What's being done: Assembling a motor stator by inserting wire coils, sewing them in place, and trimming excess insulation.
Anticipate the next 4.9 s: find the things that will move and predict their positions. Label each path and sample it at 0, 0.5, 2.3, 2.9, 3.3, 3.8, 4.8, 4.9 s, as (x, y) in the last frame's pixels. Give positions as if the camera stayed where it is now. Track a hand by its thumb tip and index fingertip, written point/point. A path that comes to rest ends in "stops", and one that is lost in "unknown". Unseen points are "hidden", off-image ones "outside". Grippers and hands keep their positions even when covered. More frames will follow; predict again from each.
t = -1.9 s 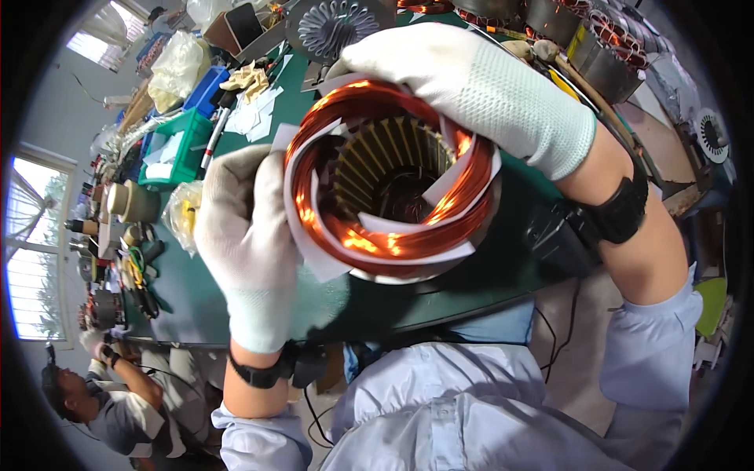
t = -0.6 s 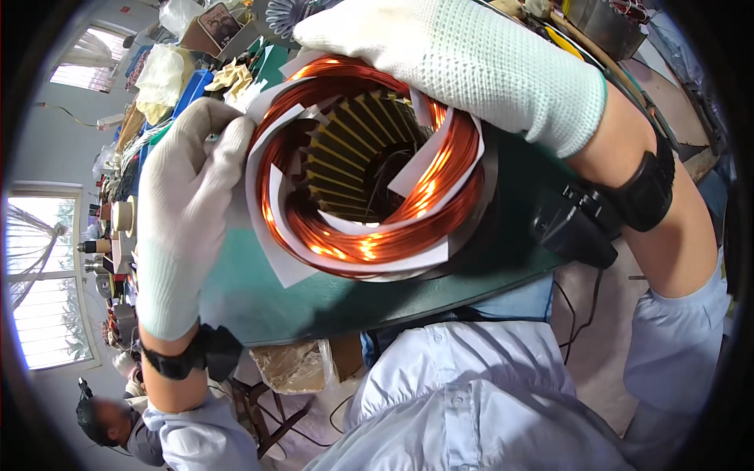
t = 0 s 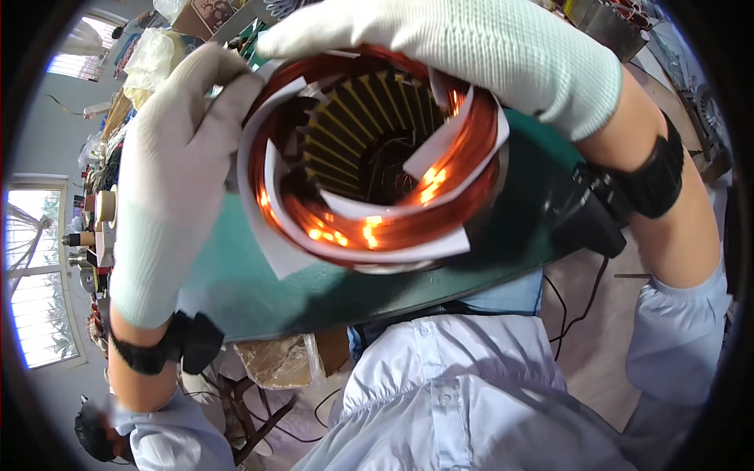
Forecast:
stator with copper coils and white insulation paper: (372, 155) (379, 160) (376, 157) (394, 184) (323, 170) (312, 168) (326, 153) (324, 152)
left hand: (236, 76)/(238, 84) (241, 89)/(249, 102) (223, 127)/(227, 104) (383, 273)/(369, 244) (325, 284)/(299, 247) (337, 256)/(345, 218) (355, 221)/(370, 162) (354, 225)/(360, 166)
right hand: (286, 66)/(286, 78) (294, 69)/(261, 100) outside/(344, 15) (467, 259)/(474, 169) (452, 185)/(416, 125) (392, 205)/(402, 153) (417, 150)/(412, 119) (425, 150)/(419, 118)

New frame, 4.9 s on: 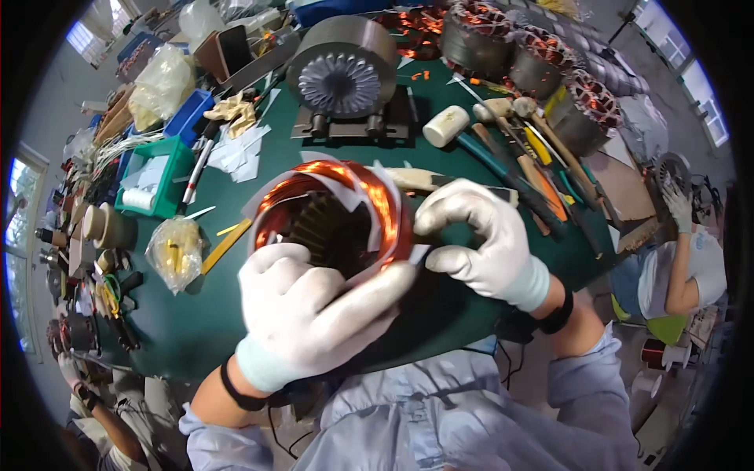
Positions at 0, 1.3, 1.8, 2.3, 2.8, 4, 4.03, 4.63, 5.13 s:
stator with copper coils and white insulation paper: (333, 230) (319, 209) (303, 270) (330, 265) (341, 266) (345, 287) (342, 287) (353, 280) (361, 284)
green-handled scissors: (569, 180) (569, 180) (569, 180) (560, 182) (605, 191) (445, 180) (468, 185) (466, 281) (457, 281)
left hand: (374, 303)/(398, 274) (265, 328)/(251, 309) (299, 344)/(301, 284) (398, 332)/(363, 244) (377, 333)/(383, 259) (402, 345)/(389, 272) (401, 347)/(387, 268) (417, 341)/(408, 253) (421, 333)/(418, 270)
right hand: (431, 257)/(432, 236) outside (571, 193)/(572, 185) (563, 203)/(554, 167) (611, 207)/(606, 198) (418, 199)/(418, 186) (441, 200)/(438, 201) (443, 370)/(473, 253) (446, 369)/(467, 270)

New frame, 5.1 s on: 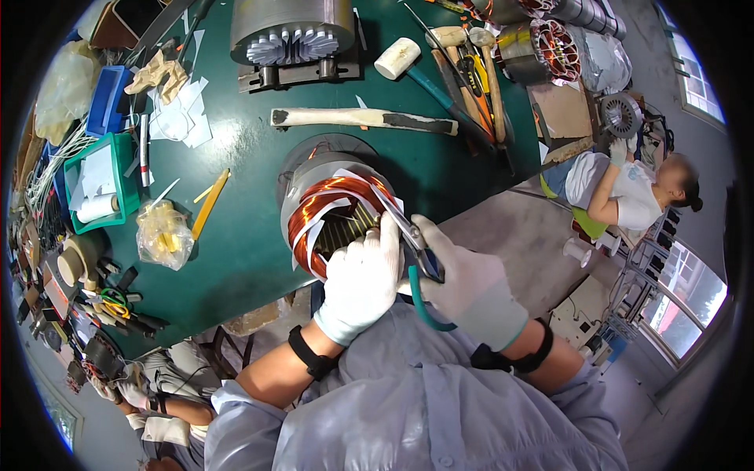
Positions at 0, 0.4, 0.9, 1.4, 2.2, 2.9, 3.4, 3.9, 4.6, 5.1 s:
stator with copper coils and white insulation paper: (338, 217) (338, 217) (334, 219) (335, 217) (331, 212) (338, 202) (334, 205) (344, 197) (343, 202) (348, 205)
green-handled scissors: (416, 239) (409, 202) (410, 230) (403, 205) (401, 223) (386, 166) (411, 217) (390, 155) (423, 208) (436, 217)
left hand: (392, 256)/(384, 214) (383, 260)/(390, 225) (390, 262)/(371, 208) (382, 261)/(371, 214) (385, 246)/(362, 195) (369, 258)/(375, 210) (387, 235)/(368, 188) (379, 253)/(388, 209) (400, 237)/(392, 189) (408, 248)/(389, 192)
right hand: (413, 285)/(420, 219) (407, 236)/(409, 214) (417, 273)/(415, 202) (416, 254)/(408, 190) (406, 269)/(410, 196) (398, 194)/(411, 177) (408, 265)/(422, 195) (410, 192)/(412, 165) (431, 250)/(435, 192) (429, 261)/(439, 194)

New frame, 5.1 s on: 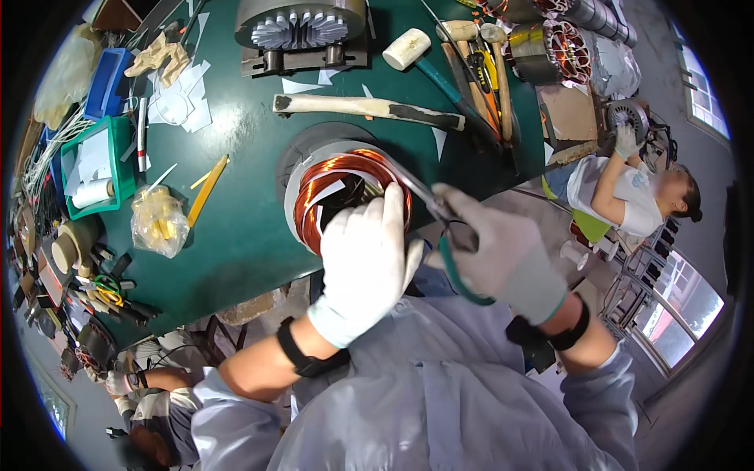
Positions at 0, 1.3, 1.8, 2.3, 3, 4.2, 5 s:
green-handled scissors: (439, 212) (461, 212) (444, 198) (409, 265) (456, 196) (445, 196) (471, 217)
left hand: (408, 243)/(392, 185) (370, 267)/(365, 252) (360, 246)/(360, 242) (361, 244)/(362, 242) (363, 240)/(368, 235) (365, 235)/(367, 230) (372, 234)/(373, 224)
right hand: (431, 257)/(443, 189) (499, 224)/(448, 194) (472, 198)/(422, 182) (412, 281)/(414, 253) (480, 207)/(441, 177) (467, 200)/(430, 186) (484, 249)/(462, 206)

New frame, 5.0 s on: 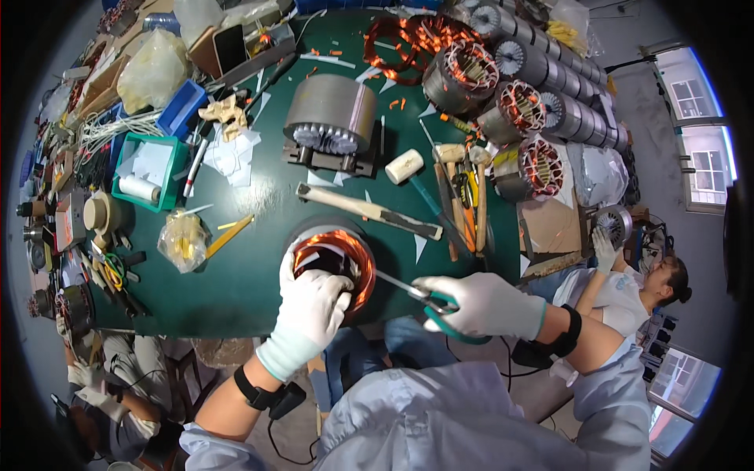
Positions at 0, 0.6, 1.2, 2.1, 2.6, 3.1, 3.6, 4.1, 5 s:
green-handled scissors: (424, 298) (416, 271) (390, 299) (402, 263) (387, 279) (373, 284) (354, 295) (425, 267) (399, 285)
left hand: (344, 296)/(347, 289) (338, 297)/(341, 290) (339, 291)/(339, 290) (329, 289)/(333, 284) (327, 288)/(331, 284) (327, 288)/(332, 284) (331, 279)/(332, 278) (317, 274)/(320, 265) (324, 304)/(324, 297)
right hand: (429, 322)/(420, 290) (439, 283)/(404, 257) (404, 312)/(415, 293) (425, 269)/(406, 253) (405, 289)/(395, 271) (387, 293)/(394, 278) (371, 306)/(386, 286) (434, 293)/(428, 263) (421, 296)/(393, 269)

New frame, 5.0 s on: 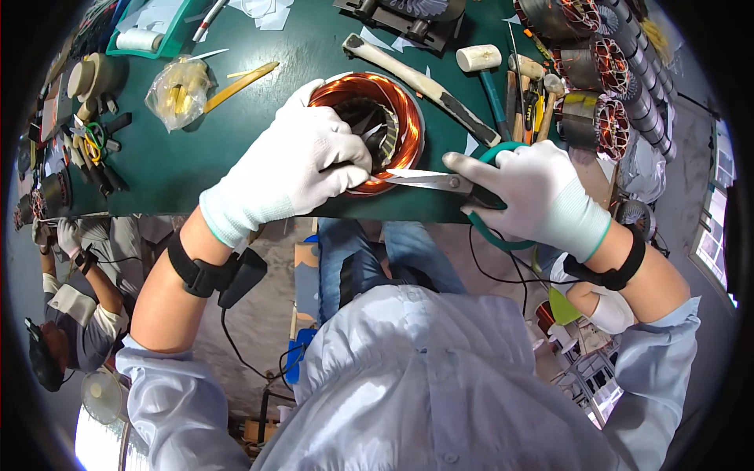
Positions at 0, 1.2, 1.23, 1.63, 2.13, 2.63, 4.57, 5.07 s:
green-handled scissors: (457, 184) (449, 193) (451, 190) (469, 167) (442, 176) (501, 190) (378, 233) (411, 227)
left hand: (356, 183)/(358, 174) (380, 195)/(380, 145) (387, 196)/(381, 147) (376, 178)/(376, 171) (374, 176)/(376, 173) (334, 201)/(353, 163) (350, 204)/(387, 174) (347, 217)/(390, 157)
right hand: (479, 206)/(457, 161) (462, 222)/(447, 174) (466, 216)/(450, 170) (498, 185)/(474, 147) (470, 182)/(477, 163) (494, 237)/(490, 178) (416, 257)/(340, 226) (460, 256)/(360, 230)

